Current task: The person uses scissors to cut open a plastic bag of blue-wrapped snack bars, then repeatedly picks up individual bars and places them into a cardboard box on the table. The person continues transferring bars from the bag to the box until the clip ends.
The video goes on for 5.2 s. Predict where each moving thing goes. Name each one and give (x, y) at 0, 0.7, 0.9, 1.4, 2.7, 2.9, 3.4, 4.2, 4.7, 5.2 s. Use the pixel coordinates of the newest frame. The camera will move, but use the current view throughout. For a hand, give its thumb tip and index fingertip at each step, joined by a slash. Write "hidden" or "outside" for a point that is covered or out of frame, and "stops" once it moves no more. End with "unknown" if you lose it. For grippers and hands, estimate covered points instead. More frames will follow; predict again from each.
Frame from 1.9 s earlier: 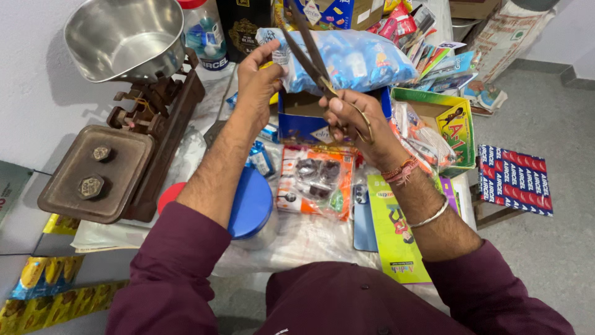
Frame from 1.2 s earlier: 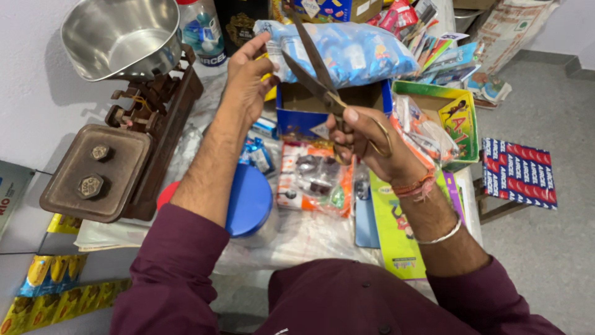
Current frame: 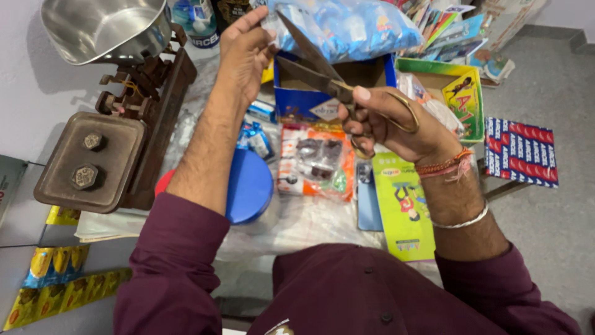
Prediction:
brass-handled scissors: (339, 87) (315, 76) (311, 73) (302, 67) (297, 65) (297, 65) (297, 71) (296, 63) stops
left hand: (270, 33)/(268, 8) (274, 37)/(272, 13) (276, 37)/(275, 13) (278, 42)/(274, 18) (274, 39)/(270, 14) (274, 41)/(270, 15) (272, 42)/(267, 16) (273, 44)/(266, 16) (272, 44)/(265, 14) (274, 49)/(266, 19)
right hand: (362, 92)/(346, 119) (326, 79)/(315, 107) (322, 75)/(309, 104) (310, 70)/(301, 98) (291, 68)/(292, 92) (287, 79)/(296, 96) (287, 84)/(292, 100) (291, 74)/(292, 96) (287, 83)/(298, 104) (289, 78)/(291, 98)

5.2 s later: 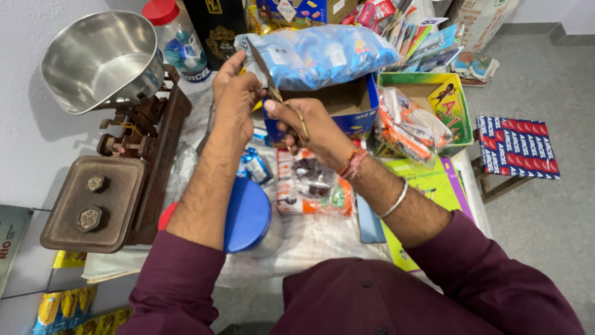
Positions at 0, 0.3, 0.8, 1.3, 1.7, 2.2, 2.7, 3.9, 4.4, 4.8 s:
left hand: (255, 79)/(245, 52) (254, 79)/(245, 53) (247, 72)/(246, 59) (246, 68)/(245, 63) (246, 69)/(243, 63) (250, 76)/(252, 67) (250, 77)/(255, 71) (246, 77)/(254, 68) (244, 76)/(251, 70) (240, 75)/(249, 64)
right hand: (271, 106)/(275, 123) (270, 110)/(275, 126) (269, 104)/(273, 120) (268, 101)/(272, 119) (265, 102)/(276, 120) (267, 98)/(274, 117) (266, 89)/(273, 113) (268, 94)/(274, 113) stops

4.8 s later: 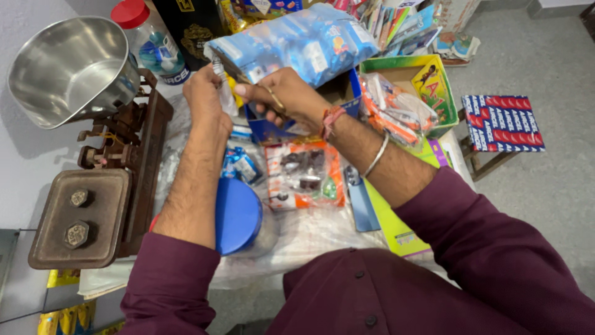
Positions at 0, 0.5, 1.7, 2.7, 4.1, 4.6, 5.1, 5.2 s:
brass-handled scissors: (244, 80) (246, 83) (245, 81) (234, 82) (248, 143) (247, 139) (243, 146) (243, 147)
plastic bag of blue snack bars: (296, 48) (297, 51) (299, 51) (290, 63) stops
printed plastic strip: hidden hidden hidden (166, 55) (215, 37) (199, 47) (191, 56) (189, 58)
left hand: (215, 73)/(223, 62) (212, 74)/(221, 60) (207, 68)/(213, 74) (182, 65)/(169, 59) (210, 57)/(199, 51) (200, 62)/(194, 57) (205, 76)/(203, 80) (205, 78)/(205, 80)
right hand: (240, 90)/(256, 109) (241, 92)/(254, 106) (240, 88)/(248, 104) (232, 100)/(248, 112) (255, 157)/(260, 143) (249, 155)/(259, 145) (247, 159)/(251, 153) (249, 161)/(251, 155)

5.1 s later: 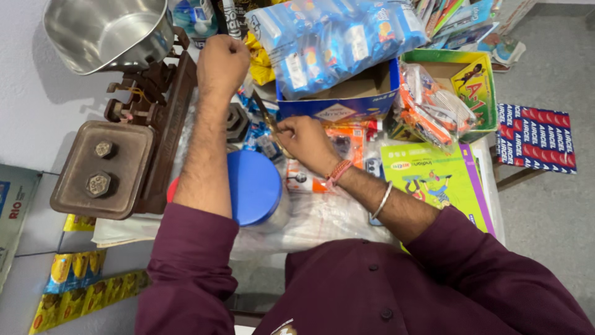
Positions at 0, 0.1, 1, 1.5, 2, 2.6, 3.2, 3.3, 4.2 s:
brass-handled scissors: (271, 123) (270, 124) (307, 178) (309, 198) (297, 176) (263, 146) hidden hidden (284, 150)
printed plastic strip: (231, 20) (228, 22) hidden hidden hidden (206, 110) (210, 125) (211, 124) (247, 124)
left hand: (242, 43)/(239, 48) (241, 46)/(241, 48) (250, 51)/(248, 56) (271, 57)/(265, 64) (243, 57)/(236, 61) (203, 100)/(207, 105) (205, 112)/(204, 112) (205, 112)/(205, 112) (227, 117)/(234, 105)
right hand: (273, 137)/(277, 131) (274, 139)/(276, 133) (323, 192)/(319, 177) (319, 214)/(315, 199) (315, 186)/(307, 177) (275, 164)/(270, 158) (269, 160)/(265, 155) (271, 160)/(265, 154) (295, 131)/(289, 110)

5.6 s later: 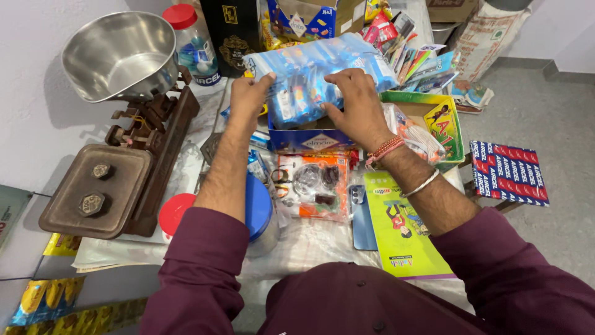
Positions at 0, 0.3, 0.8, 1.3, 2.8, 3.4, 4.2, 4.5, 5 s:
plastic bag of blue snack bars: (316, 79) (315, 72) (317, 74) (320, 69) outside (242, 40) (275, 102) (275, 122) (275, 122)
blue-wrapped snack bars: hidden hidden hidden hidden hidden hidden hidden (293, 98) (301, 107)
left hand: (272, 76)/(267, 91) (275, 73)/(276, 80) (277, 73)/(276, 77) (283, 60)/(281, 57) outside outside (245, 65)/(238, 67) (256, 67)/(248, 69) (252, 61)/(251, 65)
right hand: (328, 107)/(329, 78) (336, 101)/(341, 72) (330, 121)/(331, 80) (328, 120)/(332, 64) (281, 48)/outside (242, 92)/(269, 47) (266, 116)/(292, 48) (280, 104)/(275, 78) (290, 113)/(287, 87)

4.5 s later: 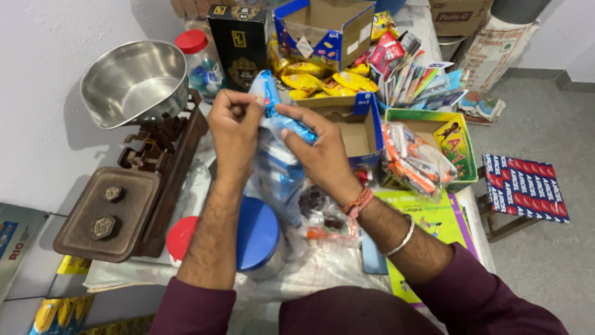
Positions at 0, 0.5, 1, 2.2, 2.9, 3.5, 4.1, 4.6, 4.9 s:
plastic bag of blue snack bars: (277, 154) (278, 151) (285, 164) (275, 163) (274, 168) (277, 164) (267, 166) (258, 168) (258, 171)
blue-wrapped snack bars: (296, 128) (304, 136) (307, 142) (329, 110) (304, 118) (331, 118) (347, 116) (318, 127) (298, 131)
left hand: (260, 98)/(252, 100) (256, 90)/(256, 92) (279, 90)/(273, 111) (252, 92)/(261, 102) (265, 103)/(279, 102) (267, 101)/(268, 110) (249, 98)/(254, 108) (245, 101)/(245, 117) (246, 104)/(245, 119)
right hand: (283, 134)/(278, 109) (293, 142)/(290, 116) (310, 133)/(301, 131) (334, 107)/(327, 119) (298, 133)/(308, 118) (330, 119)/(333, 119) (338, 126)/(358, 102) (312, 131)/(327, 130) (294, 127)/(309, 140)

